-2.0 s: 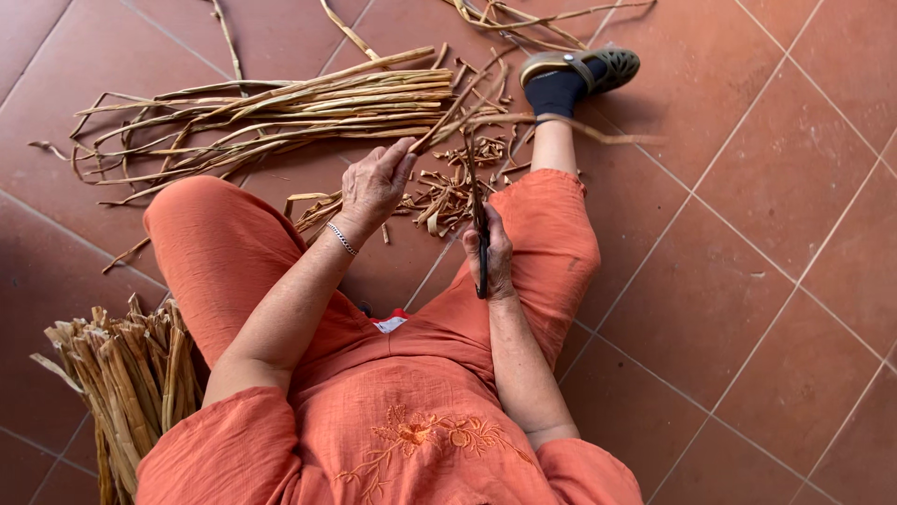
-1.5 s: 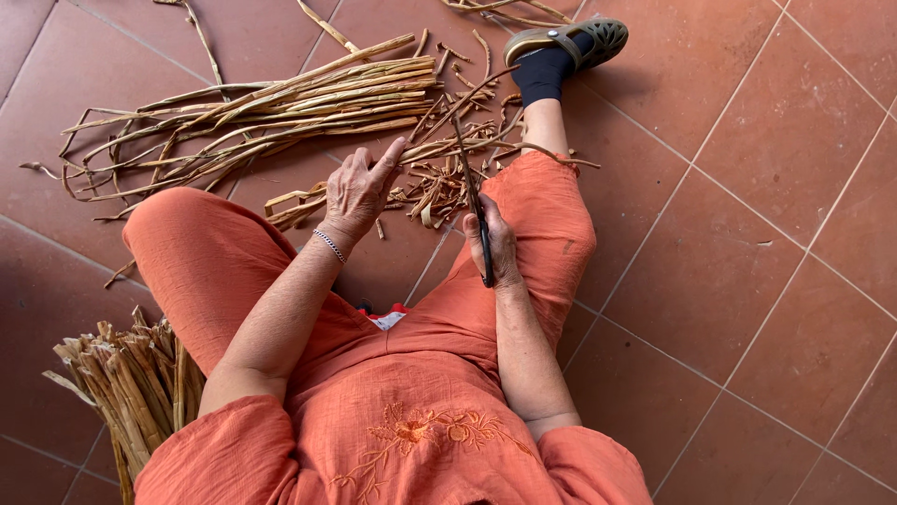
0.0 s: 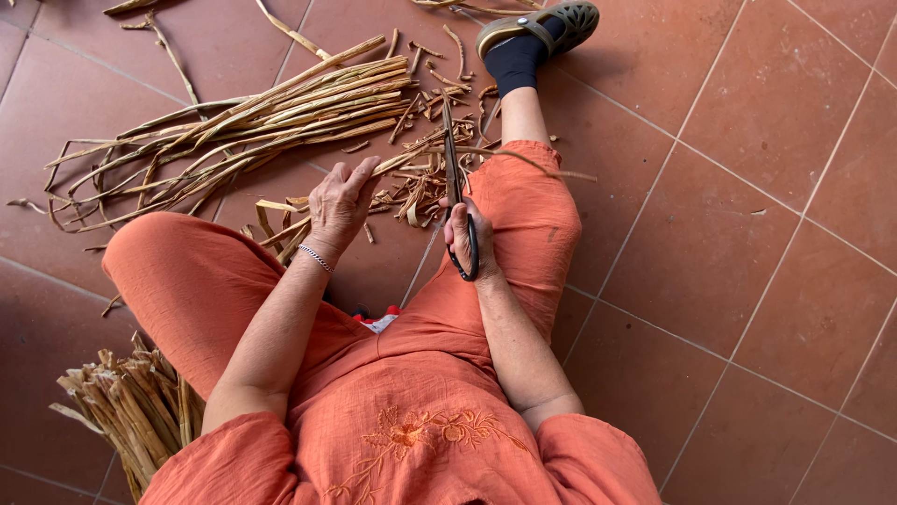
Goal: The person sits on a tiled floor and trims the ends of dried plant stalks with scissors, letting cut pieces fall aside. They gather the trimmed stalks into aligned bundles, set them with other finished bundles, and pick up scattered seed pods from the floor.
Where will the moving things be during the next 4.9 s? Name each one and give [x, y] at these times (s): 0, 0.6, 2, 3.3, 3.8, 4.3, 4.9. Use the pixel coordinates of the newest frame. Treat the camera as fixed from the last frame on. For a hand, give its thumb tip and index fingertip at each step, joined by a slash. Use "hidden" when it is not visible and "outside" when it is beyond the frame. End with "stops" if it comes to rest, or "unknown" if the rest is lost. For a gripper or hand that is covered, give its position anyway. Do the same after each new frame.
black-handled scissors: [455, 194] [498, 181] [489, 185] [497, 180] [473, 184] [461, 207] [449, 202]
small bunch of dried stalks: [357, 182] [349, 182] [1, 197] outside hidden hidden hidden
handful of thick dried stalks: hidden hidden hidden hidden hidden [260, 147] [274, 136]
left hand: [377, 178]/[378, 160] [364, 176]/[363, 172] outside outside [3, 288]/[2, 267] [281, 156]/[267, 117] [298, 139]/[298, 127]
right hand: [460, 205]/[442, 206] [521, 191]/[477, 177] [513, 163]/[471, 176] [515, 150]/[481, 175] [471, 176]/[457, 194] [443, 203]/[447, 221] [432, 205]/[437, 219]

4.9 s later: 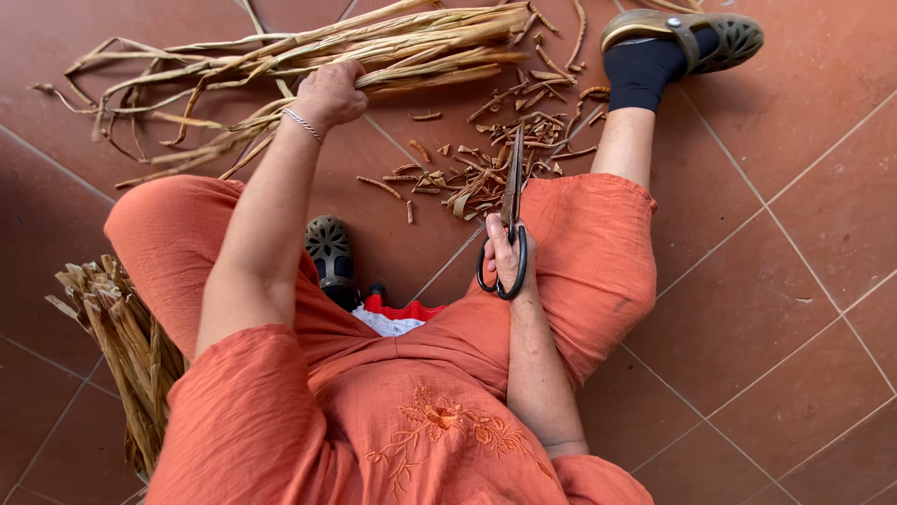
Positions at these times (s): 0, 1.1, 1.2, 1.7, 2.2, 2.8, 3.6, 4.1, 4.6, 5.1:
black-handled scissors: [510, 217] [528, 242] [524, 242] [533, 255] [577, 266] [517, 268] [505, 271] [519, 258] [526, 255] [532, 256]
handful of thick dried stalks: [336, 77] [492, 217] [490, 219] [501, 245] [550, 260] [493, 243] [449, 259] [445, 254] [446, 254] [455, 257]
loose bundle of long dried stalks: [322, 59] [417, 138] [417, 138] [393, 152] [311, 86] [283, 65] stops
left hand: [363, 89]/[365, 73] [459, 235]/[466, 217] [459, 249]/[467, 228] [405, 187]/[350, 114] [299, 90]/[299, 63] [523, 239]/[520, 204] [466, 262]/[465, 231] [461, 261]/[476, 247] [461, 254]/[467, 238] [463, 237]/[475, 206]
right hand: [493, 218]/[490, 228] [503, 215]/[509, 206] [495, 215]/[503, 208] [505, 228]/[509, 229] [554, 253]/[567, 220] [470, 258]/[483, 234] [445, 277]/[477, 243] [456, 279]/[475, 258] [463, 275]/[487, 242] [470, 275]/[489, 250]

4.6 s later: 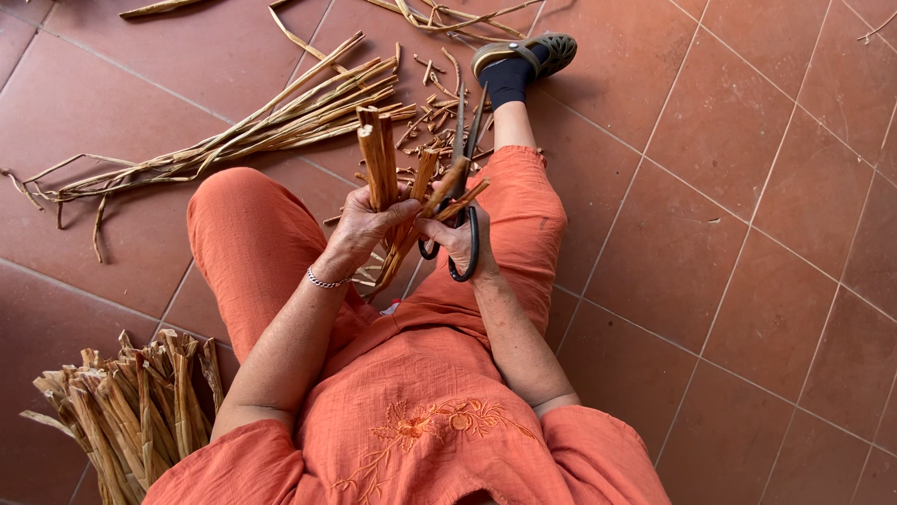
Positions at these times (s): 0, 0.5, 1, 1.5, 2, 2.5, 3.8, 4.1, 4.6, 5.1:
black-handled scissors: [461, 189] [465, 184] [475, 187] [474, 185] [476, 184] [480, 184] [464, 211] [467, 207] [482, 207] [454, 215]
handful of thick dried stalks: [401, 210] [409, 212] [405, 214] [415, 218] [422, 219] [415, 220] [395, 208] stops
left hand: [413, 206]/[414, 196] [410, 193]/[413, 174] [407, 192]/[414, 179] [422, 210]/[432, 204] [435, 227]/[443, 219] [433, 223]/[439, 215] [421, 212]/[423, 206] [422, 214]/[423, 200] [423, 214]/[426, 211] [420, 210]/[399, 190]
right hand: [419, 221]/[430, 191] [424, 216]/[432, 192] [431, 215]/[441, 198] [431, 215]/[445, 189] [434, 212]/[448, 191] [445, 207]/[459, 183] [477, 230]/[451, 201] [475, 228]/[457, 203] [489, 222]/[461, 220] [444, 240]/[459, 205]

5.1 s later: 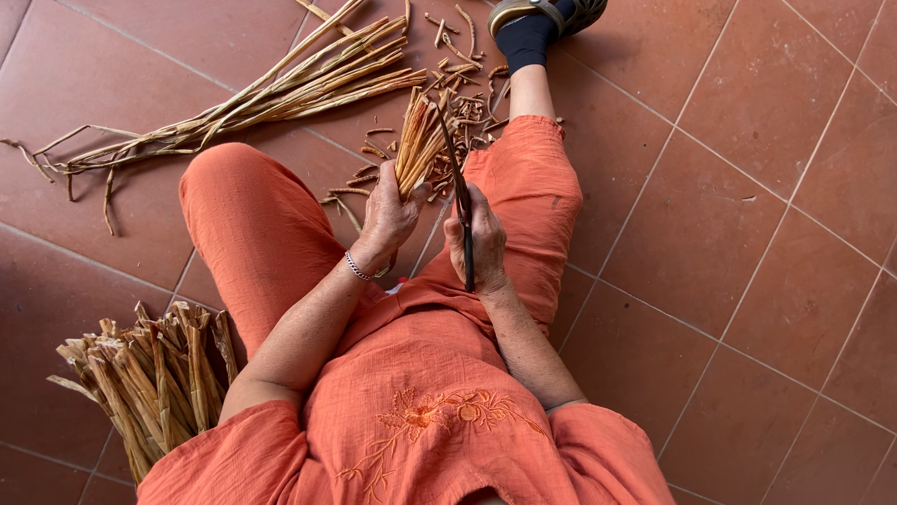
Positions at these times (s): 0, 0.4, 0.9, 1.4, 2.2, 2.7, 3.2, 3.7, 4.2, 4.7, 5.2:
black-handled scissors: [461, 194] [475, 190] [478, 185] [491, 188] [475, 189] [479, 187] [475, 201] [466, 198] [465, 190] [497, 179] [505, 181]
handful of thick dried stalks: [404, 187] [405, 188] [403, 196] [406, 198] [415, 195] [417, 195] [412, 196] [409, 187] [410, 190] [414, 190] [436, 206]
left hand: [427, 186]/[405, 165] [424, 184]/[430, 178] [431, 194]/[432, 181] [430, 191]/[434, 187] [422, 181]/[433, 202] [424, 181]/[429, 197] [413, 173]/[418, 207] [424, 180]/[429, 185] [431, 186]/[426, 180] [434, 189]/[432, 172] [444, 206]/[453, 205]
right hand: [450, 221]/[467, 183] [480, 209]/[459, 191] [483, 207]/[467, 186] [498, 206]/[469, 201] [478, 211]/[474, 185] [480, 208]/[475, 187] [480, 226]/[455, 205] [469, 215]/[462, 193] [467, 212]/[463, 194] [482, 189]/[476, 178] [467, 200]/[476, 182]

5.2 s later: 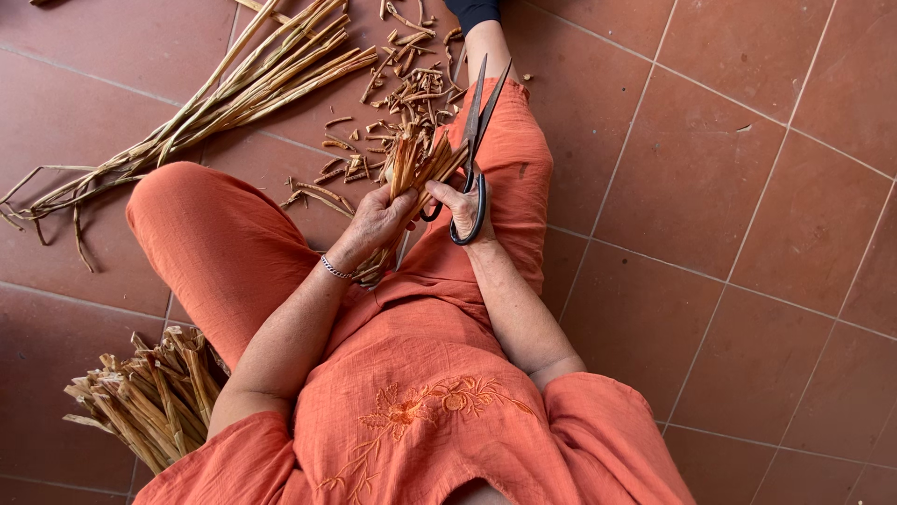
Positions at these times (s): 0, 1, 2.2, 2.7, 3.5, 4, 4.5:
black-handled scissors: [469, 157] [497, 124] [413, 188] [409, 190] [395, 157] [396, 169] [402, 160]
handful of thick dried stalks: [404, 194] [419, 177] [225, 133] [224, 159] [256, 158] [256, 152] [264, 157]
left hand: [413, 192]/[423, 189] [425, 204]/[411, 181] [127, 48]/[140, 61] [170, 54]/[185, 61] [296, 141]/[299, 144] [288, 124]/[287, 137] [296, 139]/[296, 143]
right hand: [433, 184]/[440, 163] [448, 139]/[455, 128] [397, 230]/[395, 196] [403, 215]/[394, 181] [401, 178]/[393, 150] [409, 189]/[391, 164] [411, 179]/[399, 163]

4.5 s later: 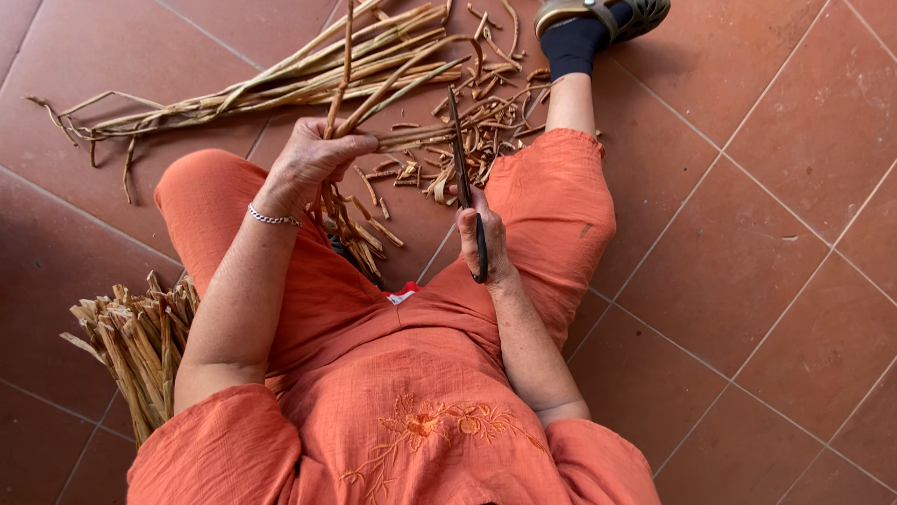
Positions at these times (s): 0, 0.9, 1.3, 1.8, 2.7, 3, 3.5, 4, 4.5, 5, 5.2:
black-handled scissors: [464, 188] [484, 177] [488, 185] [500, 188] [508, 188] [493, 188] [492, 181] [528, 173] [511, 176] [506, 178] [503, 178]
handful of thick dried stalks: [336, 151] [355, 171] [360, 174] [361, 176] [359, 173] [365, 168] [375, 176] [358, 159] [167, 103] [63, 428] [151, 457]
left hand: [372, 143]/[370, 145] [387, 175]/[390, 171] [396, 165]/[399, 174] [395, 176]/[396, 183] [398, 160]/[402, 164] [389, 154]/[391, 176] [401, 167]/[401, 184] [391, 153]/[394, 152] [69, 48]/[115, 90] outside outside
right hand: [470, 211]/[457, 188] [488, 193]/[467, 186] [498, 210]/[472, 184] [511, 204]/[480, 199] [513, 206]/[487, 191] [507, 202]/[480, 184] [500, 198]/[478, 183] [553, 173]/[500, 176] [535, 161]/[493, 174] [515, 143]/[486, 168] [509, 143]/[487, 170]

